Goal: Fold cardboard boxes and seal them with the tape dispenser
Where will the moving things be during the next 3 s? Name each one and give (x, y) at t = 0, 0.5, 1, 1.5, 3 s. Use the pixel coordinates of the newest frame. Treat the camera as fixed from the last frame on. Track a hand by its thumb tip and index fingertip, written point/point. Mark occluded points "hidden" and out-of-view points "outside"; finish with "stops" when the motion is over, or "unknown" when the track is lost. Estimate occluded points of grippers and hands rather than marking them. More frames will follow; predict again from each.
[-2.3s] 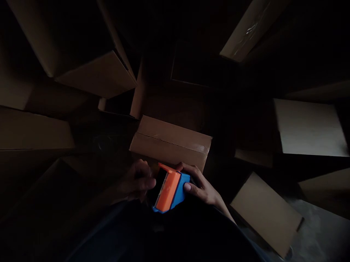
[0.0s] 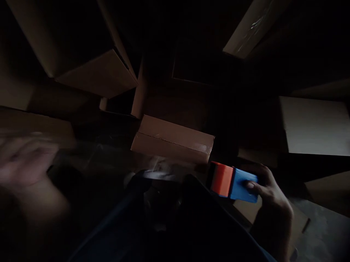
orange and blue tape dispenser: (231, 183) (237, 171) (240, 167) (231, 164) (234, 167)
right hand: (241, 175)/(241, 170) (274, 159)/(261, 163) (274, 149)/(254, 156) (255, 147)/(245, 153) (249, 157)/(244, 155)

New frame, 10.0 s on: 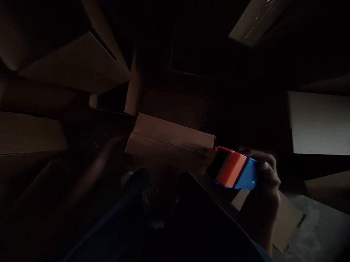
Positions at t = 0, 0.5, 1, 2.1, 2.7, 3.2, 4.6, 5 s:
right hand: (258, 162)/(250, 158) (255, 160)/(246, 157) (257, 160)/(247, 158) (253, 158)/(247, 158) (254, 158)/(247, 158) (258, 159)/(248, 157) (255, 157)/(247, 156) (251, 156)/(245, 156)

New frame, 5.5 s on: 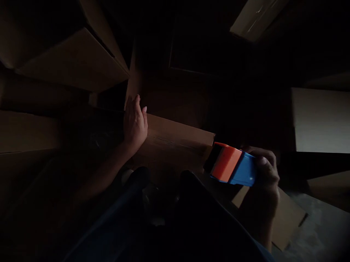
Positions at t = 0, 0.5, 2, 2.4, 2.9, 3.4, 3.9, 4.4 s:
left hand: (148, 108)/(144, 95) (135, 104)/(141, 95) (162, 120)/(159, 96) (158, 118)/(160, 102) (166, 122)/(165, 105) (163, 119)/(169, 111) (166, 121)/(175, 112) (170, 118)/(176, 114)

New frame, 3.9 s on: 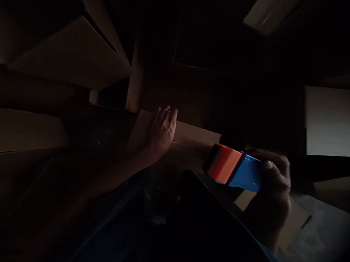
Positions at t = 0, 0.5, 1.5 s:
left hand: (169, 121)/(179, 111) (174, 118)/(180, 114) (176, 122)/(181, 115)
right hand: (259, 159)/(250, 157) (258, 161)/(248, 158) (251, 159)/(241, 158)

